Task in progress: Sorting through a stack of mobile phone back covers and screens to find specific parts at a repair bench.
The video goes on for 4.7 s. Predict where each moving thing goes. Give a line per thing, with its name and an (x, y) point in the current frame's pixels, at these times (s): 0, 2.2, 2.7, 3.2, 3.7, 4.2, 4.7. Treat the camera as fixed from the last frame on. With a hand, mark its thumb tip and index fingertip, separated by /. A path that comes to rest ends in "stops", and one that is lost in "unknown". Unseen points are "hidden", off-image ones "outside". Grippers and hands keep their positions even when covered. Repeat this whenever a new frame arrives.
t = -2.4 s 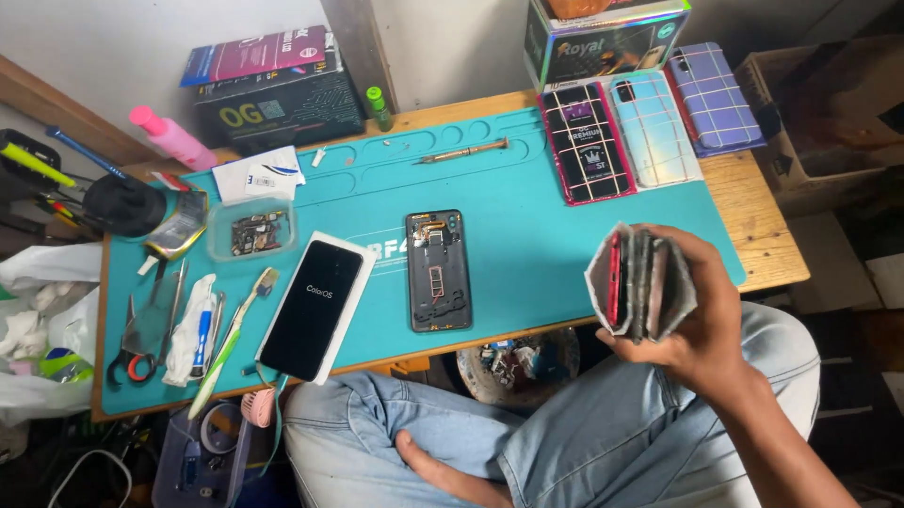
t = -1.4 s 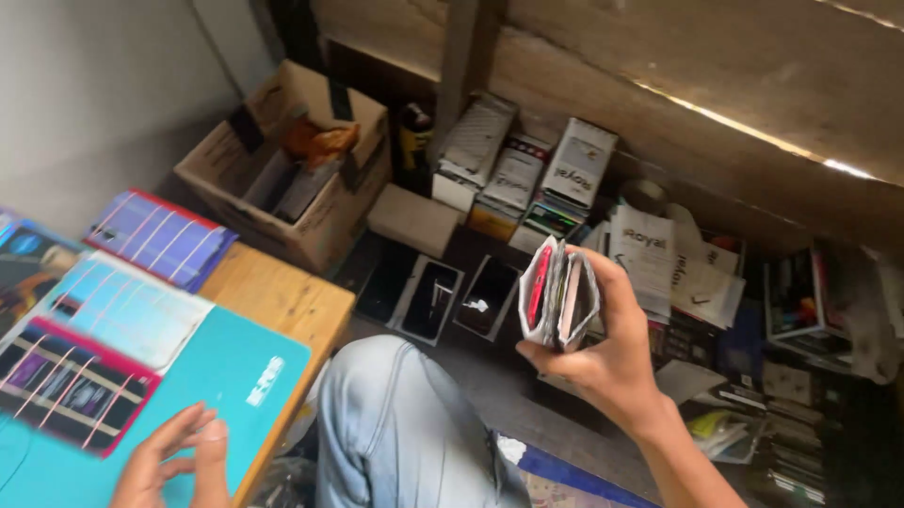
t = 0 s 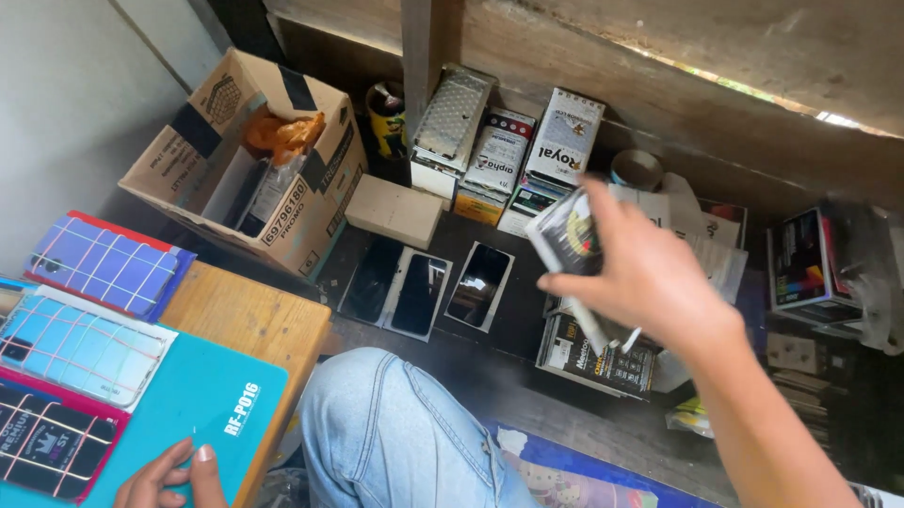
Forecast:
small bundle of black sleeves with round logo: (576, 247) (483, 363) stops
thick stack of black Meetoo sleeves: (599, 358) (599, 358) (587, 355) (621, 372) (584, 354) (597, 354) (608, 362)
right hand: (542, 289)/(578, 180) (581, 373)/(582, 330) (577, 387)/(585, 326) (607, 400)/(630, 344) (580, 377)/(583, 326) (648, 390)/(674, 384) (640, 362)/(641, 364)

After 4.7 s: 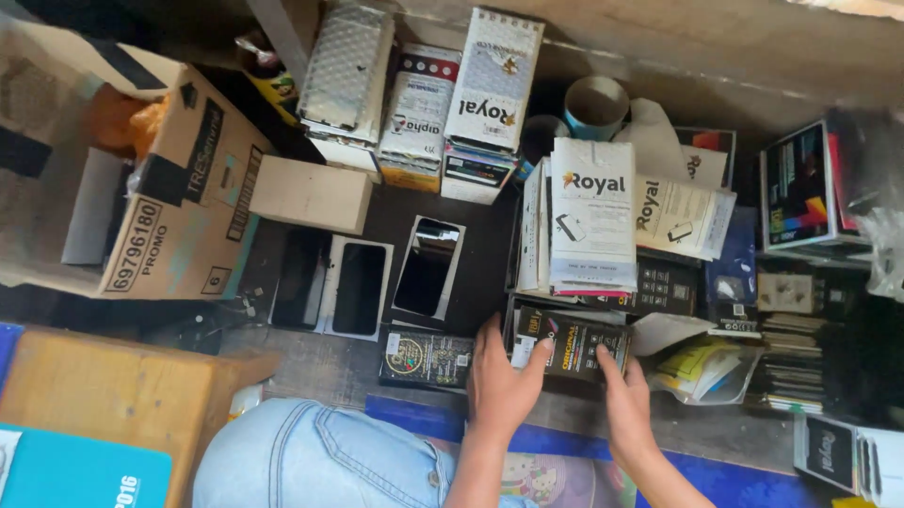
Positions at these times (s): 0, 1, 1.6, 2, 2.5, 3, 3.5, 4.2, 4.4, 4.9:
thick stack of black Meetoo sleeves: (568, 346) (544, 374) outside outside outside outside outside outside outside outside
left hand: (544, 343)/(502, 313) (546, 417)/(495, 357) outside outside outside outside outside outside outside outside
right hand: (602, 347)/(607, 339) (594, 379)/(570, 376) outside outside outside outside outside outside outside outside

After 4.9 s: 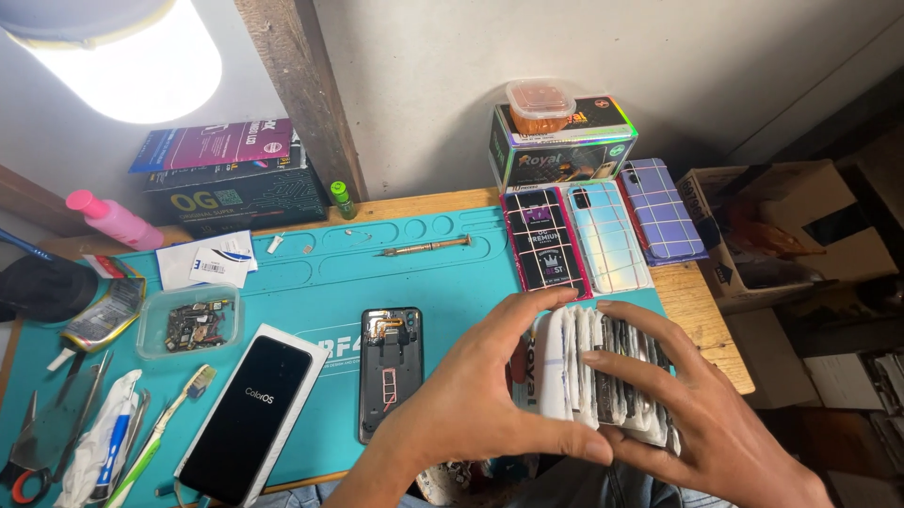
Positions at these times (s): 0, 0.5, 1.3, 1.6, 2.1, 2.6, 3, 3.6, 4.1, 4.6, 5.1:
left hand: (603, 452)/(580, 296) (572, 374)/(570, 320) (556, 378)/(566, 325) (553, 370)/(563, 324) (578, 367)/(565, 321) (580, 367)/(572, 323) (577, 367)/(570, 324) (586, 369)/(576, 321) (577, 370)/(554, 312) stops
right hand: (601, 435)/(584, 356) (593, 427)/(577, 359) (607, 429)/(584, 367) (613, 430)/(606, 357) (599, 423)/(601, 361) (605, 422)/(602, 365) (609, 424)/(608, 370) (616, 427)/(608, 371) (590, 422)/(600, 365) (604, 415)/(606, 372) (607, 413)/(605, 365)

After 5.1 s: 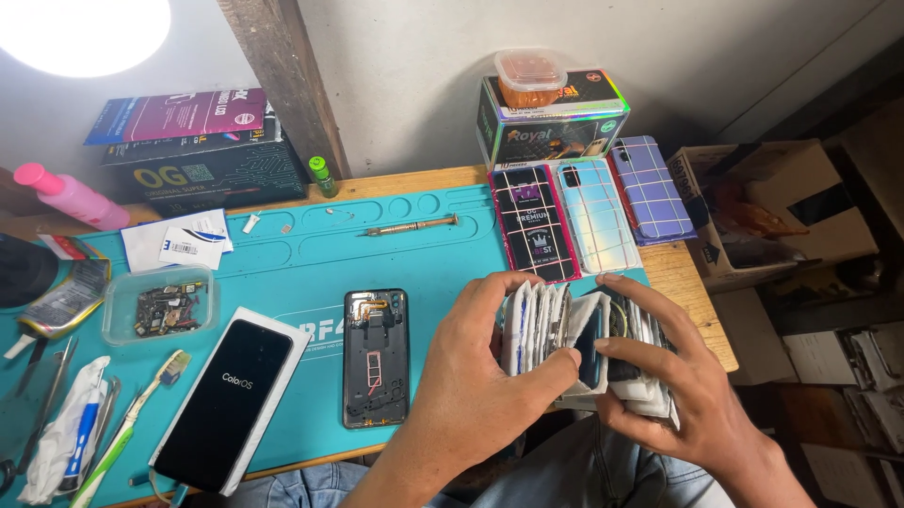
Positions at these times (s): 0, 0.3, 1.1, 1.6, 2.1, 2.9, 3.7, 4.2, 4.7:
thick stack of black Meetoo sleeves: (585, 343) (586, 344) (586, 349) (588, 349) (590, 350) (596, 350) (597, 350) (589, 350) (568, 355)
left hand: (570, 352)/(546, 295) (569, 352)/(545, 295) (584, 355)/(550, 294) (589, 358)/(550, 296) (617, 370)/(552, 287) (638, 379)/(556, 280) (605, 373)/(551, 282) (615, 378)/(545, 274) (633, 441)/(513, 313)
right hand: (598, 394)/(597, 346) (602, 390)/(600, 346) (578, 404)/(609, 348) (583, 405)/(622, 346) (578, 409)/(623, 342) (579, 418)/(637, 320) (602, 441)/(643, 351) (570, 437)/(646, 323) (545, 427)/(602, 300)

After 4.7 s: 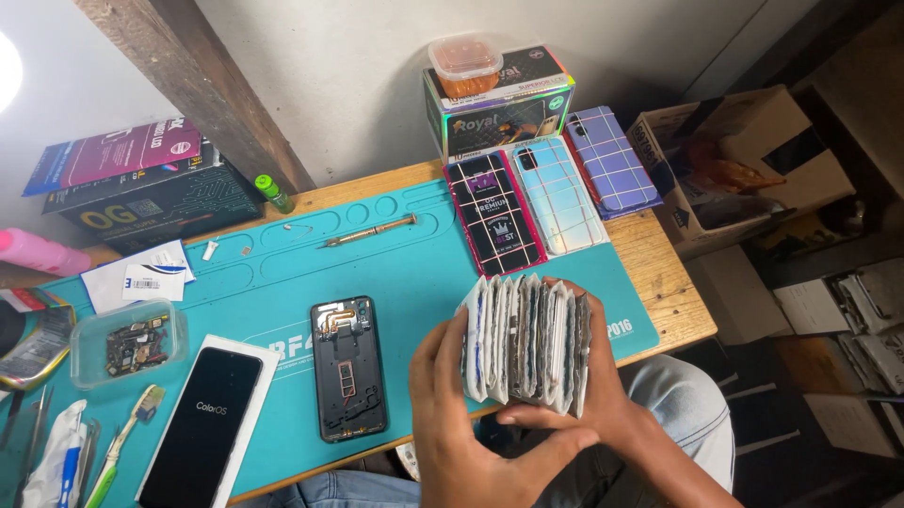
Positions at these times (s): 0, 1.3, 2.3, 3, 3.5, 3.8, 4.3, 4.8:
thick stack of black Meetoo sleeves: (525, 343) outside outside stops
left hand: (591, 423)/(461, 309) outside outside outside outside stops
right hand: (511, 418)/(558, 282) outside outside outside outside outside outside outside

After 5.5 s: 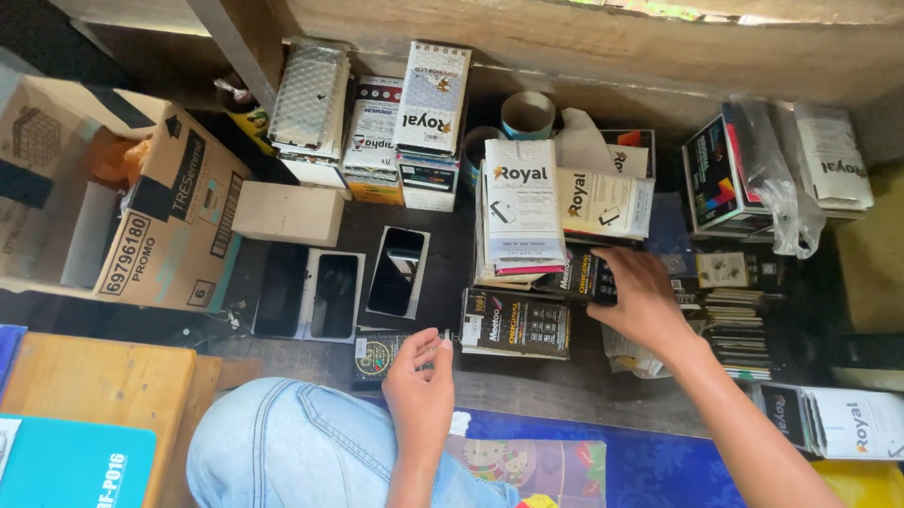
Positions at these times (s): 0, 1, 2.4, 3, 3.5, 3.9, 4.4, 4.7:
white foam sheet: (579, 138) (579, 138) (580, 149) (607, 145) stops
stack of Royal sleeves with colorful covers: (603, 203) (589, 203) (595, 220) (595, 220) (588, 216) (585, 214) (649, 223) (528, 340)
left hand: (445, 344)/(441, 332) (447, 346)/(442, 334) (449, 345)/(444, 333) (450, 344)/(445, 333) (450, 345)/(445, 334) (450, 346)/(444, 334) (448, 345)/(442, 334) (426, 376)/(421, 343)
right hand: (587, 307)/(594, 251) (574, 255)/(578, 153) (584, 197)/(579, 168) (572, 246)/(575, 172) (568, 247)/(557, 188) (559, 248)/(558, 185) (620, 262)/(670, 183) (514, 392)/(540, 281)

